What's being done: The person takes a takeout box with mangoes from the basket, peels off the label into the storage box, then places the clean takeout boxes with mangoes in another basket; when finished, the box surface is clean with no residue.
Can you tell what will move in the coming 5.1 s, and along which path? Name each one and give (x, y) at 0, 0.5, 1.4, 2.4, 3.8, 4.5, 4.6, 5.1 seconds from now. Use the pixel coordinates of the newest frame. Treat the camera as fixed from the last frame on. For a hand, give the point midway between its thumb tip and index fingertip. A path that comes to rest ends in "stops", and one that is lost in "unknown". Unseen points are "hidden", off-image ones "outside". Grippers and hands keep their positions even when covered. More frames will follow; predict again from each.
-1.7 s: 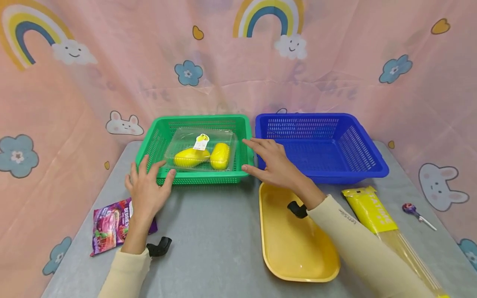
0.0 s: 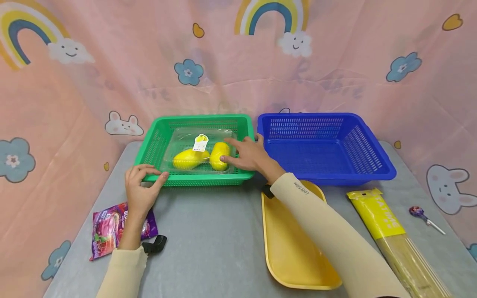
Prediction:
clear plastic takeout box with two mangoes: (200, 151) (200, 151) (198, 152) (201, 146) (200, 136) (199, 153) (199, 160) (203, 194)
white and yellow sticker label: (200, 143) (200, 143) (197, 145) (198, 139) (199, 127) (200, 142) (199, 149) (202, 183)
left hand: (172, 174) (171, 174) (162, 167) stops
right hand: (229, 147) (229, 147) (227, 145) (231, 135) (233, 131) (240, 150) (241, 156) (247, 190)

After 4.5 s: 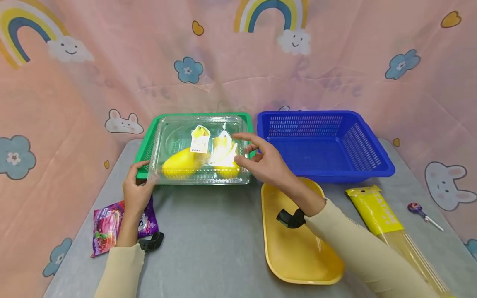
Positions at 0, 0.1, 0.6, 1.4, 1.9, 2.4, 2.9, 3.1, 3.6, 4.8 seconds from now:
clear plastic takeout box with two mangoes: (199, 150) (200, 157) (203, 190) (200, 218) (200, 221) (198, 223) (203, 220) stops
white and yellow sticker label: (200, 139) (200, 146) (202, 179) (197, 209) (198, 210) (199, 211) (203, 209) stops
right hand: (240, 147) (241, 153) (247, 187) (238, 217) (236, 222) (239, 224) (244, 219) (245, 218) (248, 217) (251, 202)

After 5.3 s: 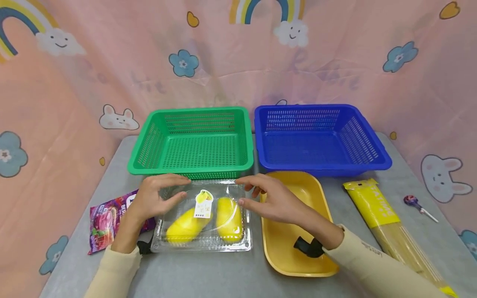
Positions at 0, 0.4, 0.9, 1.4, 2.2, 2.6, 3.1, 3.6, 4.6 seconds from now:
right hand: (244, 192) (236, 194) (225, 193) (216, 202) (216, 204) (216, 204) (216, 205) (212, 198) (206, 187)

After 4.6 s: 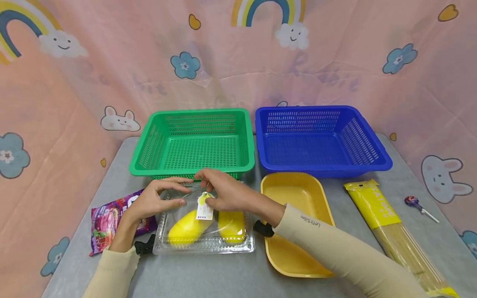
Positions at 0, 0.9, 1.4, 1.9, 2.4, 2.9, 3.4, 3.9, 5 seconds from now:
right hand: (208, 188) (205, 187) (206, 189) (212, 195) stops

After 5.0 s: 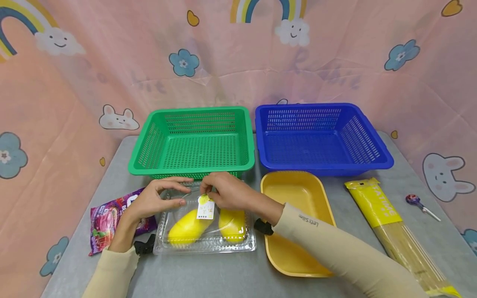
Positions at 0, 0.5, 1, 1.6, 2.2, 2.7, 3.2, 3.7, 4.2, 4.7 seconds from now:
white and yellow sticker label: (206, 207) (206, 208) (205, 210) (206, 212) (224, 212) (282, 216) (284, 219) stops
right hand: (212, 194) (211, 195) (212, 198) (213, 203) (231, 204) (285, 213) (290, 218) (287, 213) (282, 206) (265, 203)

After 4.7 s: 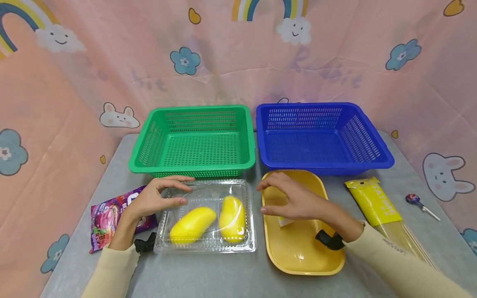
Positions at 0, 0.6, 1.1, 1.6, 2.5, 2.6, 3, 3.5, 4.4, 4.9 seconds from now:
clear plastic takeout box with two mangoes: (206, 216) (205, 216) (205, 216) (206, 216) (211, 209) (212, 208) (209, 213) (205, 220) (216, 178) (270, 134)
left hand: (196, 195) (196, 195) (196, 195) (196, 195) (190, 195) (191, 193) (192, 193) (187, 195) (190, 158) (238, 119)
right hand: (265, 201) (255, 203) (271, 188) (347, 148) (375, 152) (375, 152) (375, 152) (379, 149) unknown

